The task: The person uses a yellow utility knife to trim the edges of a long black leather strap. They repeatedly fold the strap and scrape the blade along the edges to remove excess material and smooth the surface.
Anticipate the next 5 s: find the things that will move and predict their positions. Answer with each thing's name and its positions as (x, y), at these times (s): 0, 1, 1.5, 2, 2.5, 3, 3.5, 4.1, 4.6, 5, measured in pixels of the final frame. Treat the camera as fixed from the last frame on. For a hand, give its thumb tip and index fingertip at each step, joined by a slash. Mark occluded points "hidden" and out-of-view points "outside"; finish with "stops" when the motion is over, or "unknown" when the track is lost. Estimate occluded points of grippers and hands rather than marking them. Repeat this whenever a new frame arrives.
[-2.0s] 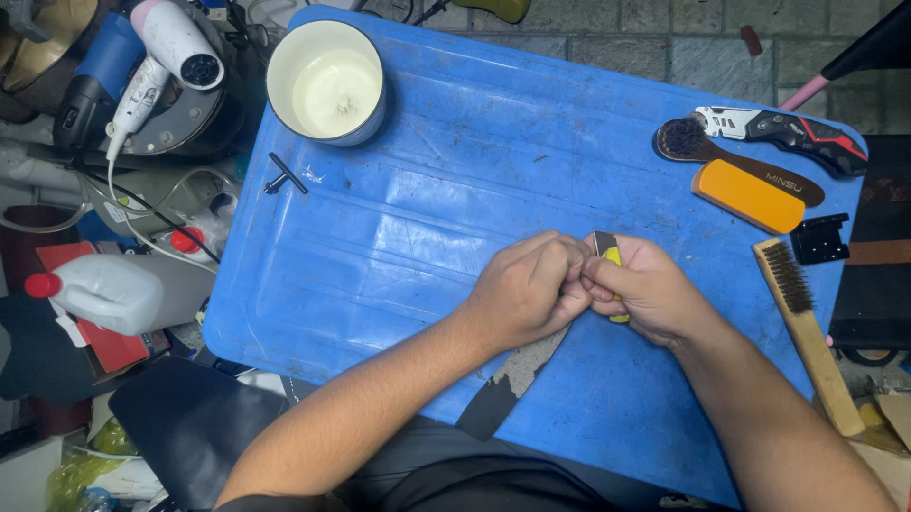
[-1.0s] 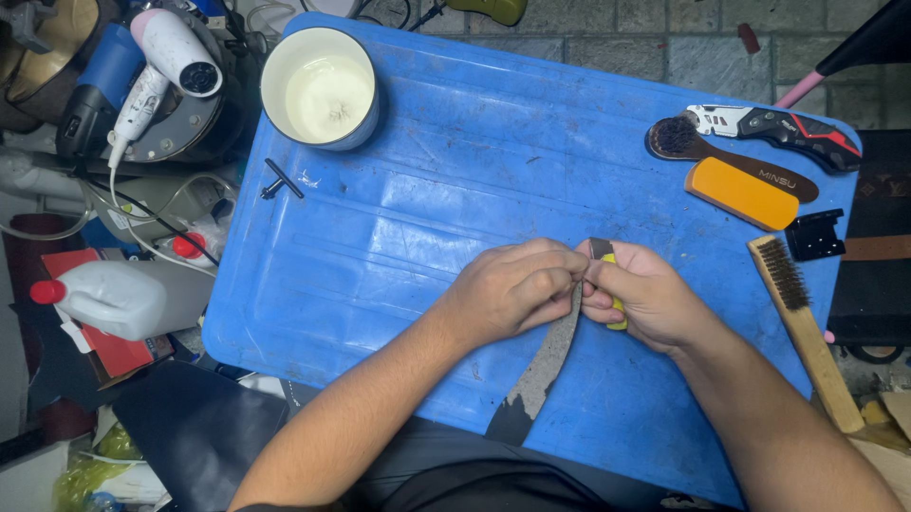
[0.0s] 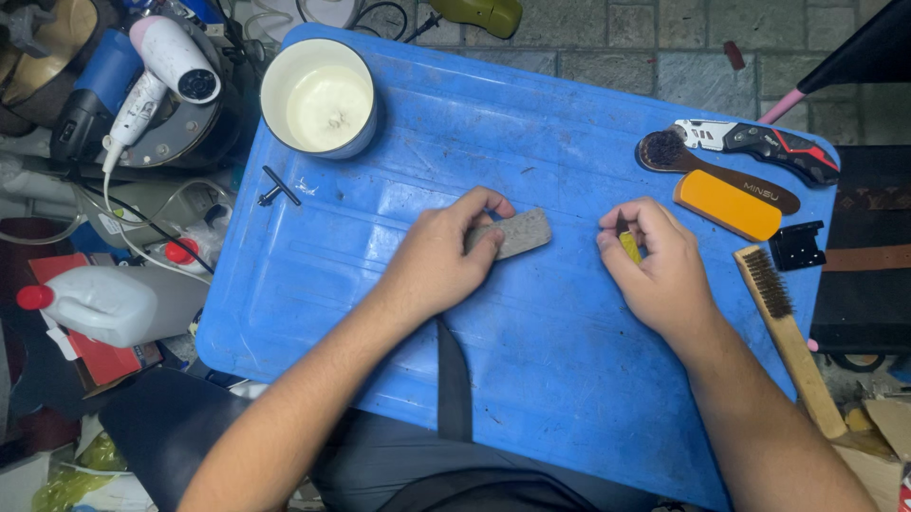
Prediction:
long black leather strap with worn grey end: (453, 363) (340, 192) (407, 70) (404, 91) (443, 183) (412, 195) (433, 190) (433, 189) (433, 181) (437, 180)
yellow utility knife: (629, 247) (611, 214) stops
left hand: (495, 239)/(504, 219) (139, 157)/(129, 117) unknown
right hand: (601, 238)/(611, 225) (615, 238)/(606, 229) (617, 242)/(608, 237) (640, 223)/(630, 223) (606, 244)/(596, 248) (602, 251)/(585, 247) (583, 269)/(574, 257) (577, 271)/(573, 260) (587, 264)/(573, 257) (588, 260)/(578, 256)

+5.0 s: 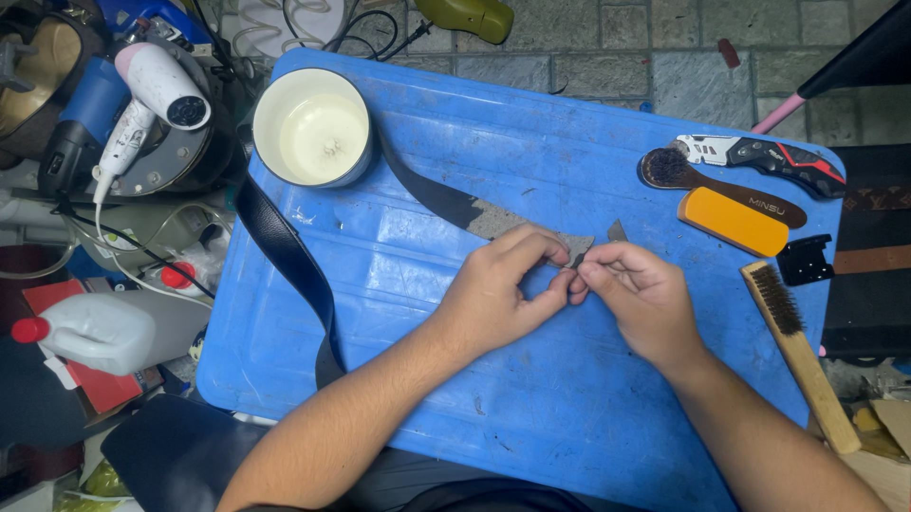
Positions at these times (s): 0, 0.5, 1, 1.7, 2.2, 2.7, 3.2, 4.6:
long black leather strap with worn grey end: (431, 195) (433, 201) (438, 191) (435, 186) (435, 179) (428, 208) (428, 212) (423, 221)
left hand: (565, 281)/(557, 258) (560, 284)/(550, 275) (558, 279)/(552, 267) (565, 287)/(536, 254) (562, 296)/(536, 259) (568, 285)/(546, 239) (559, 293)/(545, 257) (563, 295)/(565, 278)
right hand: (591, 272)/(580, 268) (571, 286)/(574, 275) (580, 286)/(576, 277) (571, 292)/(574, 280) (569, 307)/(574, 295) (584, 286)/(583, 278) (569, 311)/(575, 300) (576, 299)/(581, 293)

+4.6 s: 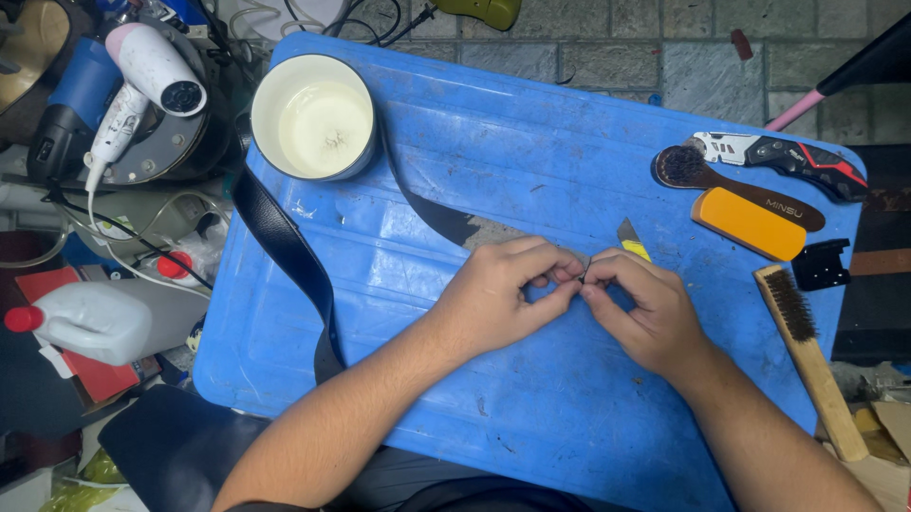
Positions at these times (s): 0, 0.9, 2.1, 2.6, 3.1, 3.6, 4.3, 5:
right hand: (584, 293)/(590, 286) (586, 301)/(585, 294) (584, 308)/(586, 301) (591, 298)/(588, 291) (595, 278)/(583, 263) (580, 279)/(581, 268) (580, 288)/(576, 276) (588, 289)/(584, 268)

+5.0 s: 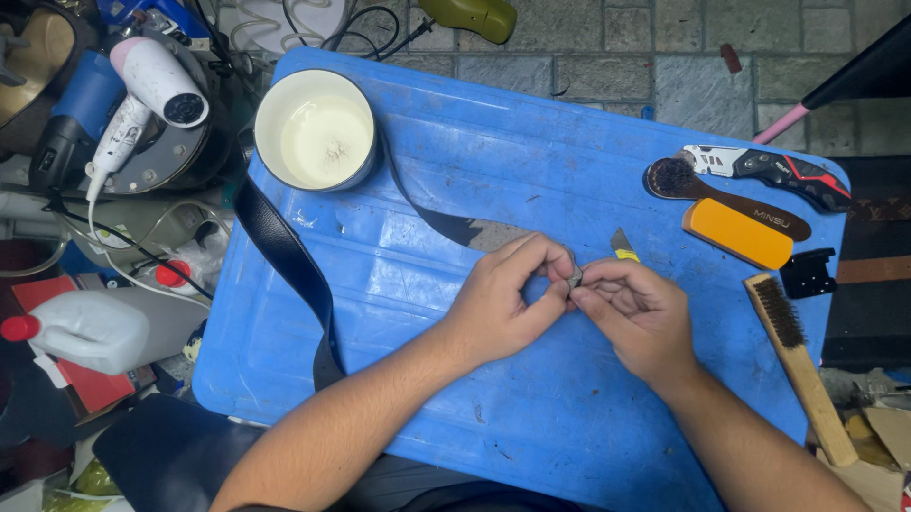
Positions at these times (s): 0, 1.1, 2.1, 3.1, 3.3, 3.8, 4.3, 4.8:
long black leather strap with worn grey end: (427, 216) (452, 126) stops
yellow utility knife: (626, 253) (664, 282) (636, 297) (604, 296) (596, 302) (589, 305) (628, 298) (632, 296)
left hand: (564, 287)/(561, 274) (566, 283)/(566, 244) (566, 276)/(566, 249) (567, 274)/(565, 242) (563, 280)/(555, 247) (567, 292)/(554, 258) stops
right hand: (585, 296)/(581, 276) (608, 291)/(609, 261) (599, 300)/(598, 266) (594, 298)/(578, 266) (589, 304)/(572, 274) (588, 298)/(582, 267) (594, 303)/(598, 264) (588, 306)/(593, 270)

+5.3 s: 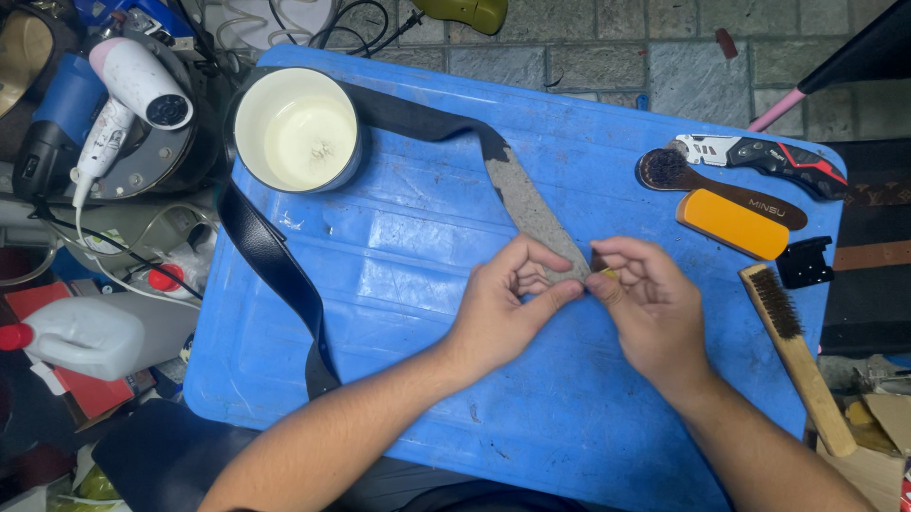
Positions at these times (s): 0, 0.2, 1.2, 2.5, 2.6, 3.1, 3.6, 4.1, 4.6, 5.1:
yellow utility knife: (609, 274) (630, 271) (618, 284) (609, 280) (609, 280) (647, 259) (649, 263) (652, 267) stops
left hand: (572, 287)/(563, 266) (562, 269)/(556, 249) (558, 264)/(552, 243) (558, 265)/(552, 248) (558, 266)/(553, 249) (559, 270)/(556, 251) (561, 263)/(562, 244) (569, 277)/(568, 264) (567, 288)/(567, 271) (566, 287)/(554, 283)
right hand: (594, 279)/(597, 245) (607, 273)/(608, 241) (583, 292)/(585, 259) (579, 292)/(582, 257) (579, 291)/(582, 258) (610, 254)/(621, 225) (581, 285)/(588, 268) (583, 282)/(580, 272) (577, 280)/(582, 269) (575, 287)/(581, 280)

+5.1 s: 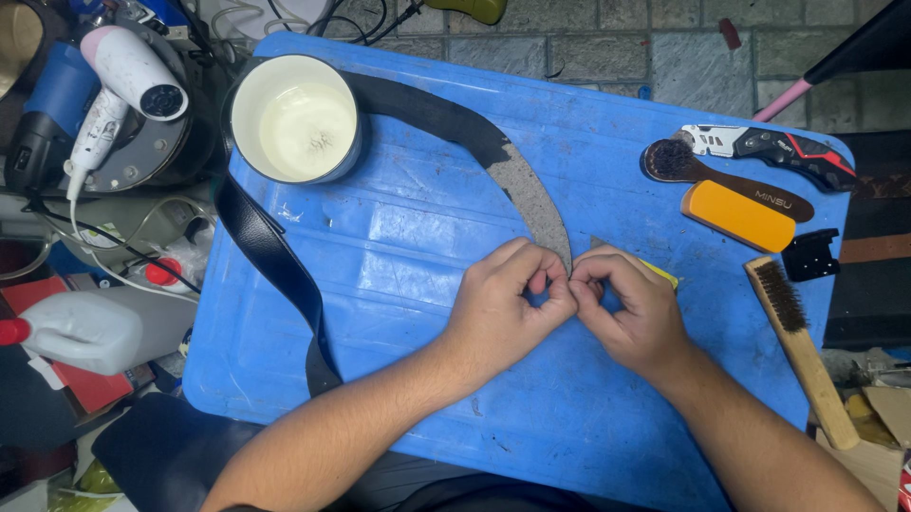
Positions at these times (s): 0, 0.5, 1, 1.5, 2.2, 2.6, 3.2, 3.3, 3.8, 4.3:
long black leather strap with worn grey end: (430, 112) (428, 130) (428, 130) (427, 129) (426, 135) (422, 134) (431, 131) (426, 137) (421, 148) (422, 137)
left hand: (567, 285)/(554, 281) (574, 288)/(562, 289) (565, 278)/(561, 265) (560, 281)/(554, 272) (559, 284)/(551, 277) (565, 282)/(557, 262) (575, 299)/(557, 276) (578, 299)/(557, 277) (559, 282)/(548, 265) (570, 293)/(558, 278)
right hand: (575, 284)/(582, 277) (579, 289)/(586, 281) (592, 280)/(591, 270) (573, 281)/(580, 269) (584, 301)/(580, 294) (583, 287)/(580, 280) (578, 301)/(581, 295) (576, 306)/(583, 299) (579, 317)/(578, 306) (580, 292)/(579, 283)

